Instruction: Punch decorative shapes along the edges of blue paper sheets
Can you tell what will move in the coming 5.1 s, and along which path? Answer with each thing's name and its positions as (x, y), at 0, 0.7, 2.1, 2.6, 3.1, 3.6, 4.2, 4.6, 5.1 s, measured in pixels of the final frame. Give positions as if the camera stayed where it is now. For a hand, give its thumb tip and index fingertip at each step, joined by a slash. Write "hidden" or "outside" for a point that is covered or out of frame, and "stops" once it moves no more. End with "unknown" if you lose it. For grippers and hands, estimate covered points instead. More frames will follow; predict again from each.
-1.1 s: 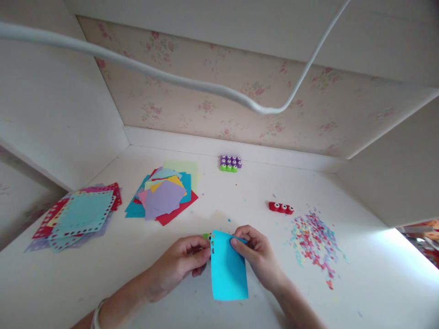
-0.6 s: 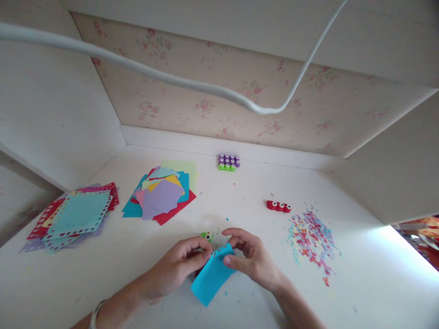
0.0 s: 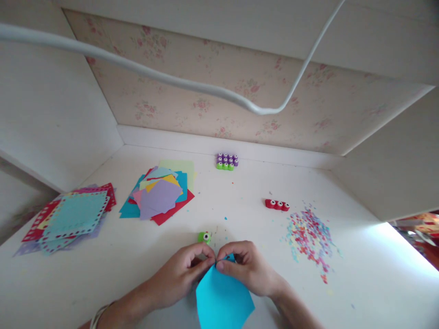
blue paper sheet: (224, 294) (216, 289) (234, 236) (231, 236) (232, 236) (231, 237) (231, 239) stops
left hand: (216, 258)/(214, 268) (215, 256)/(210, 262) (202, 243)/(204, 232) (204, 244)/(205, 233) (203, 245)/(206, 233) stops
right hand: (216, 266)/(214, 268) (223, 266)/(217, 243) (243, 221)/(242, 215) (242, 221)/(242, 215) (242, 221)/(242, 216) (241, 223)/(241, 217) (242, 224)/(241, 219) stops

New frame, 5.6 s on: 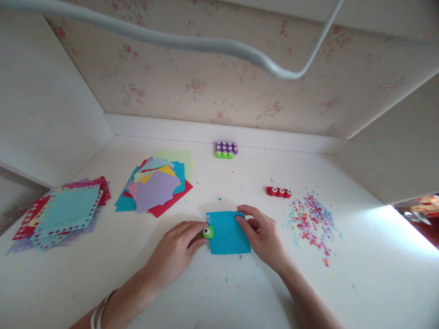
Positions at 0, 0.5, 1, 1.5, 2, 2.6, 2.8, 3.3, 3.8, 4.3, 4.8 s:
green craft punch: (208, 232) (207, 232) (207, 232) (207, 232) (206, 233) (208, 232) (208, 232) (189, 232) (205, 235) (255, 198) (291, 185)
left hand: (206, 238)/(209, 228) (207, 238)/(208, 227) (207, 237)/(208, 226) (206, 235)/(207, 226) (205, 238)/(206, 224) (207, 225)/(207, 233) (206, 227)/(206, 233) (187, 227)/(192, 231) (203, 239)/(207, 225) (211, 238)/(214, 227) (207, 241)/(213, 239)
right hand: (239, 217)/(236, 211) (228, 237)/(224, 215) (224, 244)/(219, 224) (225, 245)/(219, 224) (224, 246)/(219, 224) (223, 247)/(218, 224) (222, 249)/(218, 224) (221, 250)/(218, 225) (224, 241)/(219, 220) (261, 199)/(258, 196) (292, 183)/(294, 182)

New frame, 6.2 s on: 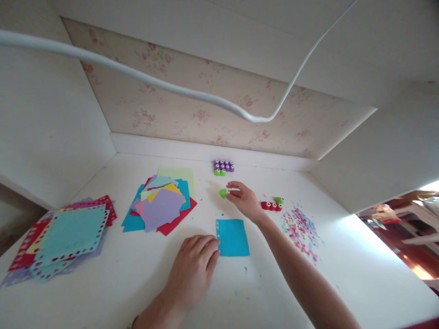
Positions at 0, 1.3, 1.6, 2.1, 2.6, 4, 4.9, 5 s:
blue paper sheet: (233, 238) (240, 233) (237, 238) (237, 238) (235, 241) (229, 244) stops
green craft punch: (224, 193) (215, 238) (216, 243) (216, 247) (215, 240) stops
left hand: (217, 250)/(223, 245) (211, 243)/(215, 232) (216, 247)/(217, 238) (205, 250)/(222, 239) (213, 247)/(214, 239) stops
right hand: (227, 194)/(227, 186) (251, 221)/(250, 221) (245, 225)/(243, 224) (246, 226)/(243, 223) (244, 228)/(241, 225) (235, 247)/(229, 235) stops

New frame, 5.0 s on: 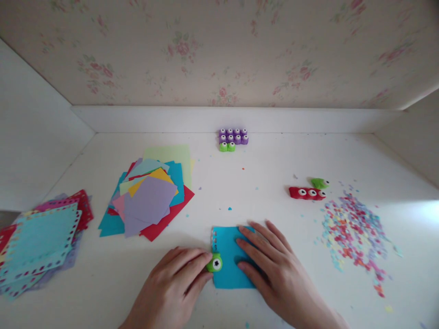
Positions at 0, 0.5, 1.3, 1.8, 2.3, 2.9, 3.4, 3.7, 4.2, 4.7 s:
green craft punch: (215, 263) (214, 261) (210, 271) (196, 271) (262, 297) (314, 183) stops
green craft punch: (231, 147) (231, 147) (231, 147) (231, 147) (231, 147) (231, 147) (231, 147) (231, 147) (232, 149) (209, 257)
left hand: (208, 271)/(214, 256) (215, 261)/(220, 255) (209, 265)/(212, 268) (196, 280)/(200, 258) (230, 308)/(229, 274) (216, 300)/(226, 283) (214, 304)/(226, 294) (222, 306)/(234, 304) (221, 300)/(234, 294) (204, 272)/(206, 250)
right hand: (244, 264)/(234, 242) (244, 263)/(234, 242) (244, 266)/(235, 247) (247, 270)/(238, 249) (272, 298)/(263, 285) (316, 180)/(311, 183) (293, 170)/(290, 168) (240, 159)/(236, 146) (231, 150)/(230, 144) (218, 264)/(211, 251)

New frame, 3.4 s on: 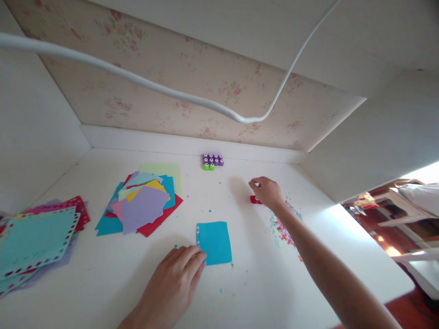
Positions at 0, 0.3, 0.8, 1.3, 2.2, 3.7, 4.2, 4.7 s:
blue paper sheet: (214, 243) (214, 243) (214, 243) (214, 243) (217, 230) (221, 237) (216, 243) (214, 242)
green craft punch: (212, 167) (212, 167) (212, 168) (197, 236) (199, 243) (199, 243) (200, 246) (201, 247)
left hand: (201, 264)/(208, 261) (205, 272)/(213, 271) (204, 269)/(213, 265) (193, 248)/(195, 232) (195, 247)/(200, 237) (197, 247)/(200, 237) (201, 252)/(202, 238) (197, 252)/(202, 243)
right hand: (251, 183)/(249, 182) (218, 175)/(215, 166) (212, 169)/(211, 165) (203, 240)/(199, 232) (231, 223)/(229, 223) (230, 223)/(230, 224) (225, 229)/(224, 225) (219, 244)/(214, 233)

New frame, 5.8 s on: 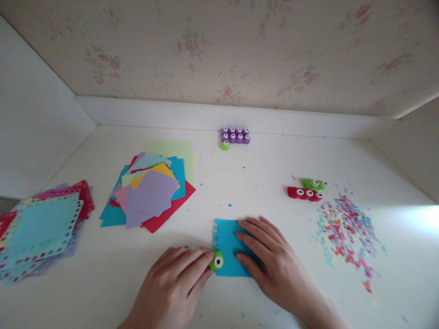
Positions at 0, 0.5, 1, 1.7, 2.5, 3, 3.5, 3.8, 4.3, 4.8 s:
green craft punch: (216, 260) (217, 261) (216, 262) (218, 276) outside (329, 208) (311, 189) (312, 191) (313, 194) (313, 194)
green craft punch: (225, 145) (225, 145) (225, 145) (225, 145) (225, 145) (225, 145) (225, 145) (225, 145) (224, 145) (212, 248)
left hand: (210, 266)/(218, 256) (210, 267)/(218, 258) (216, 264)/(218, 249) (217, 257)/(216, 263) (210, 275)/(216, 249) (214, 283)/(221, 264) (211, 281)/(220, 265) (209, 277)/(220, 269) (217, 286)/(229, 287) (202, 263)/(205, 243)
right hand: (242, 254)/(235, 236) (242, 255)/(234, 237) (242, 255)/(235, 237) (241, 258)/(235, 238) (231, 299)/(216, 277) (312, 196)/(310, 191) (307, 183)/(307, 183) (285, 170)/(282, 167) (220, 148)/(220, 145) (215, 257)/(203, 239)

